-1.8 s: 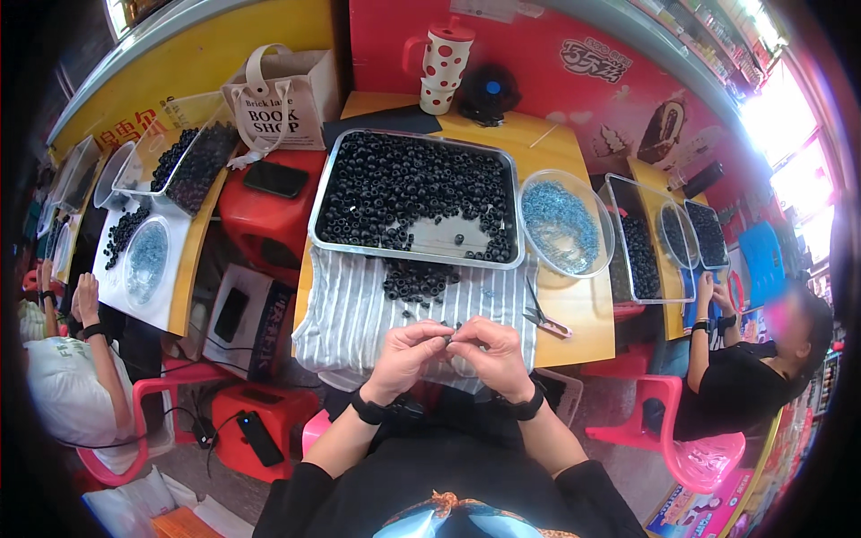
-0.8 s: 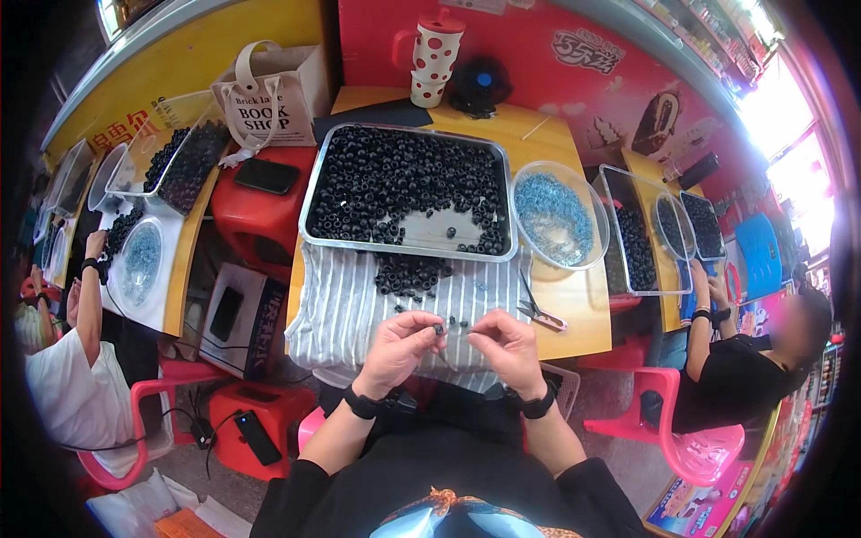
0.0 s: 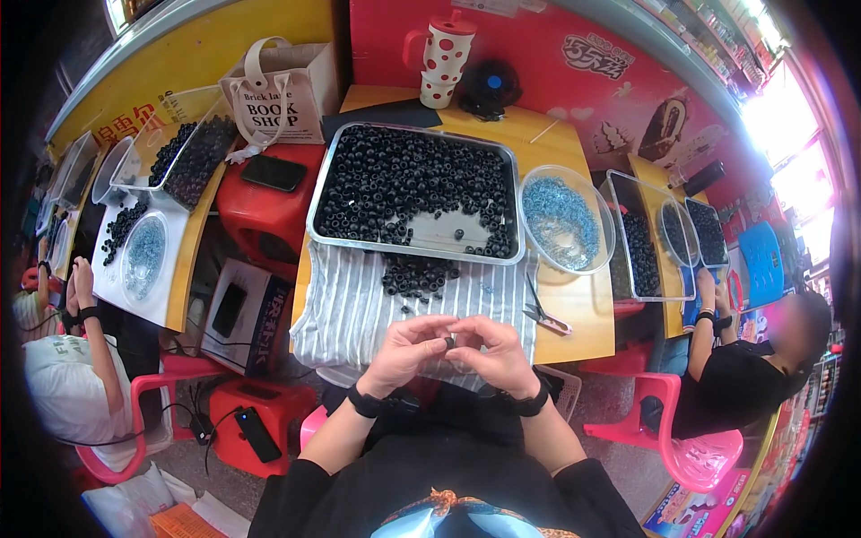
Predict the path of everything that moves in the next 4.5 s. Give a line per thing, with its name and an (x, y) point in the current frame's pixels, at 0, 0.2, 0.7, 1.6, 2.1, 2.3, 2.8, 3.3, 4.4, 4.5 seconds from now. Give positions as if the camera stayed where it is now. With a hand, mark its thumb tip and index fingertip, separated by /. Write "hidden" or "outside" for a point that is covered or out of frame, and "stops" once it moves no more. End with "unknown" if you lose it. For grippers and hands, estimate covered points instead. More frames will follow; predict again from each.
left hand: (443, 344)/(454, 320) (443, 347)/(454, 310) (444, 340)/(453, 320) (433, 294)/(429, 287) (427, 289)/(425, 282) (428, 289)/(426, 281) (448, 331)/(460, 325) (439, 328)/(451, 319) stops
right hand: (452, 354)/(452, 340) (448, 361)/(444, 345) (538, 317)/(543, 307) (444, 299)/(445, 294) (452, 298)/(454, 291) (492, 316)/(491, 308) (485, 286)/(486, 283) (464, 337)/(465, 333) (459, 335)/(459, 330) (458, 335)/(457, 329)

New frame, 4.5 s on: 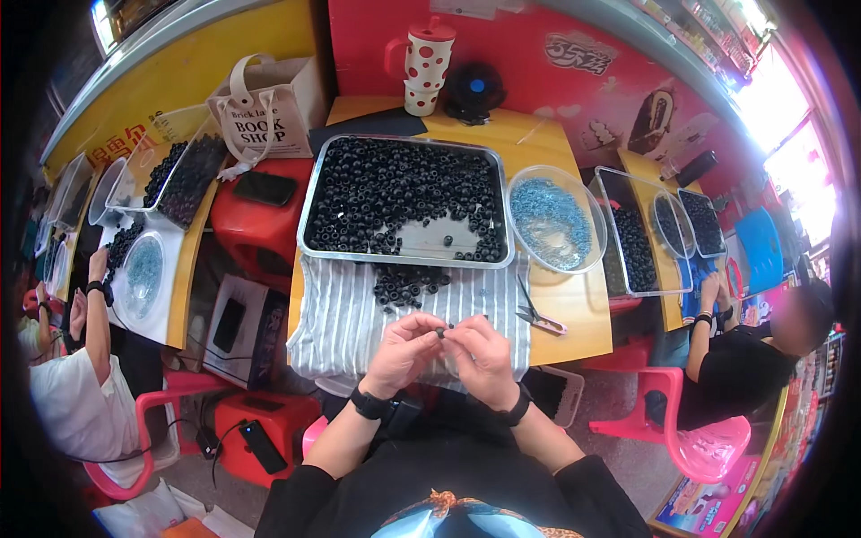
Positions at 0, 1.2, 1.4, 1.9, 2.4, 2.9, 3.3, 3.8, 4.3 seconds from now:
small black ring bead: (440, 332) (441, 333) (444, 336) (445, 340) (446, 340) (447, 348) hidden hidden hidden
left hand: (433, 335)/(440, 324) (432, 335)/(441, 325) (435, 339)/(443, 328) (438, 343)/(445, 333) (438, 343)/(447, 332) (442, 348)/(452, 315) (441, 358)/(457, 323) (444, 343)/(457, 335) (436, 343)/(443, 346)
right hand: (451, 341)/(449, 335) (471, 342)/(480, 339) (448, 348)/(461, 346) (445, 346)/(456, 345) (445, 348)/(456, 343) (444, 363)/(449, 347) (443, 371)/(444, 356) (639, 260)/(647, 247) (439, 299)/(439, 289)

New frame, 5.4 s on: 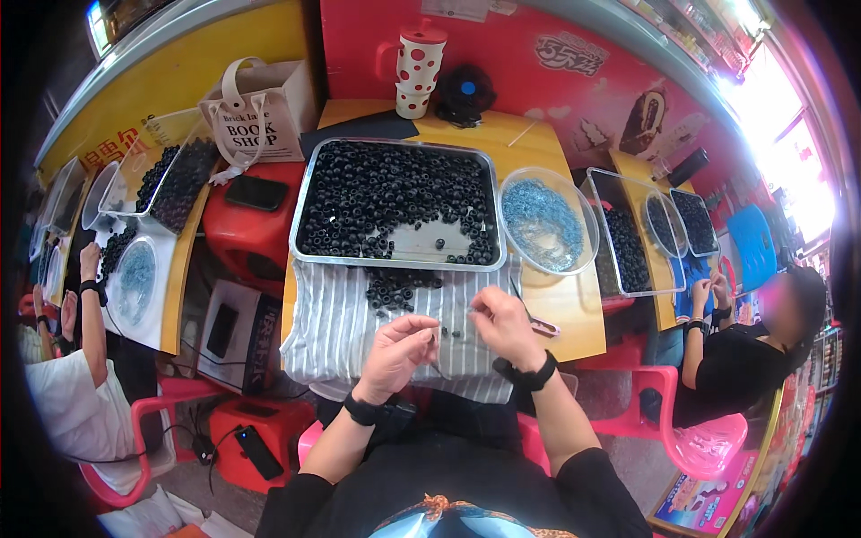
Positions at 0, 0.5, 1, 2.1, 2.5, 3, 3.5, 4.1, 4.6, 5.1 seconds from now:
thin wire strands: (437, 364) (450, 332) (451, 324) (451, 325) (455, 328) (457, 329) (466, 327) stops
left hand: (428, 333)/(435, 329) (448, 330)/(451, 316) (446, 319)/(453, 311) (448, 316)/(451, 317) (452, 322)/(456, 318) (452, 325)/(455, 319) (460, 323)/(458, 323) (461, 320)/(459, 329) (458, 328)/(459, 332) (464, 313)/(459, 332)
right hand: (475, 315)/(477, 308) (459, 330)/(462, 325) (458, 324)/(456, 319) (457, 323)/(457, 321) (463, 324)/(463, 322) (463, 324)/(464, 323) (475, 325)/(477, 323) (472, 329)/(475, 328) (474, 332)/(476, 331) (482, 332)/(482, 329)

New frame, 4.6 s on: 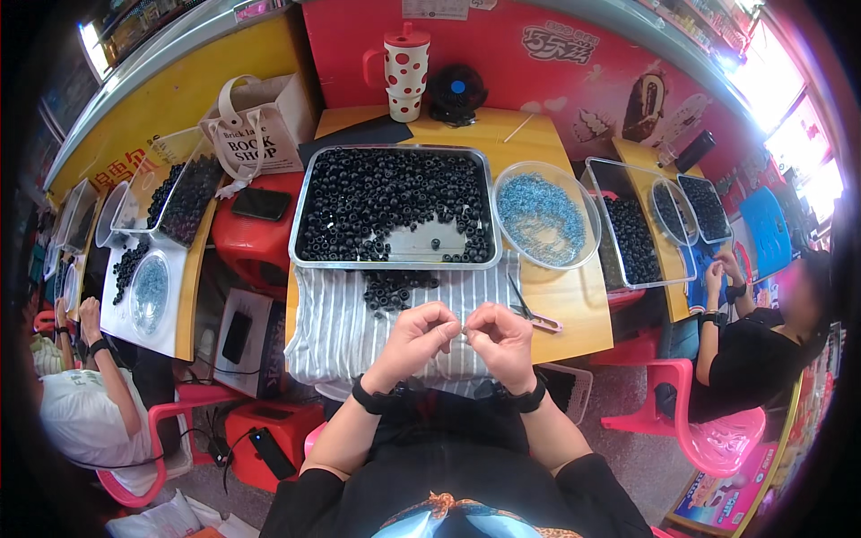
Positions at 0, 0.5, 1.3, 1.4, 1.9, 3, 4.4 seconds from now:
thin wire strands: (463, 328) (466, 324) (468, 328) (468, 331) (466, 340) (470, 340) (450, 352)
left hand: (456, 327)/(456, 330) (461, 311)/(456, 330) (459, 322)/(464, 326) (459, 321)/(458, 331) (463, 329)/(453, 346) (468, 326)/(464, 343) (444, 346)/(445, 333)
right hand: (471, 330)/(472, 330) (478, 330)/(477, 327) (477, 332)/(476, 327) (477, 338)/(474, 333) (476, 366)/(474, 355) (482, 358)/(476, 351) (462, 349)/(462, 342)

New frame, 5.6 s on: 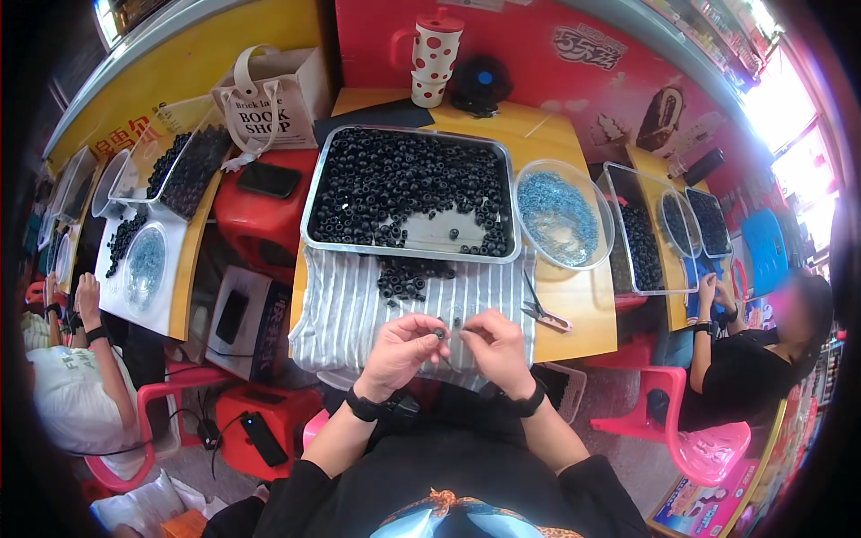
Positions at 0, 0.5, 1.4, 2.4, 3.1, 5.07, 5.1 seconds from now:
small black ring bead: hidden hidden hidden hidden (441, 323) (450, 341) (450, 341)
left hand: (432, 338)/(440, 326) (435, 343)/(443, 330) (425, 355)/(439, 318) (401, 320)/(408, 329) (434, 325)/(437, 310) (444, 339)/(452, 331) (444, 340)/(452, 333)
right hand: (464, 336)/(465, 332) (448, 348)/(452, 343) (430, 369)/(435, 360) (431, 291)/(430, 287) (447, 328)/(446, 321) (459, 345)/(458, 340) (460, 346)/(460, 342)

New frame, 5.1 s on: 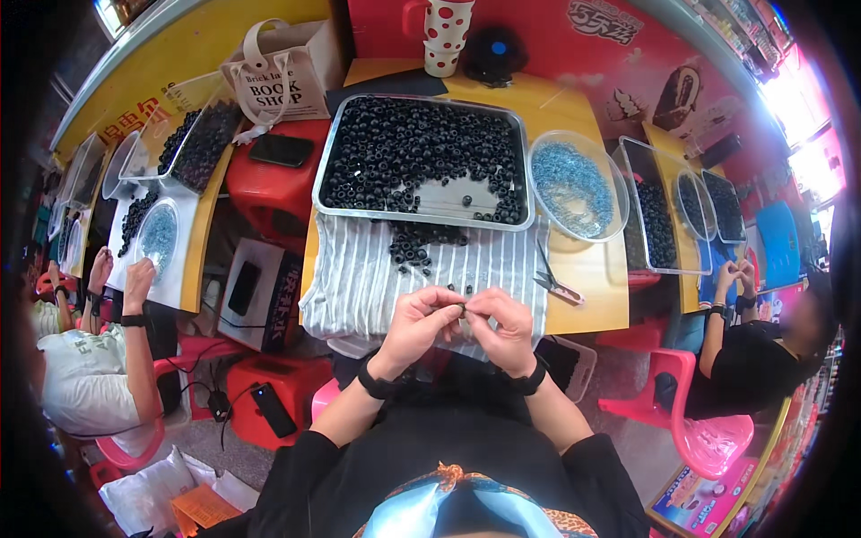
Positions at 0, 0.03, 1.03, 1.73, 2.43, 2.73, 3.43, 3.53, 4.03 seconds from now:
small black ring bead: (461, 309) (461, 309) (444, 292) hidden hidden (436, 303) (452, 307) stops
left hand: (455, 308)/(463, 300) (456, 309)/(464, 302) (434, 293)/(445, 283) (446, 313)/(455, 305) (442, 318)/(451, 309) (427, 304)/(436, 292) (442, 307)/(449, 295) stops
right hand: (470, 314)/(470, 309) (471, 315)/(471, 311) (475, 277)/(480, 274) (461, 315)/(464, 313) (457, 314)/(464, 315) (457, 292)/(456, 288) (461, 313)/(460, 305) stops

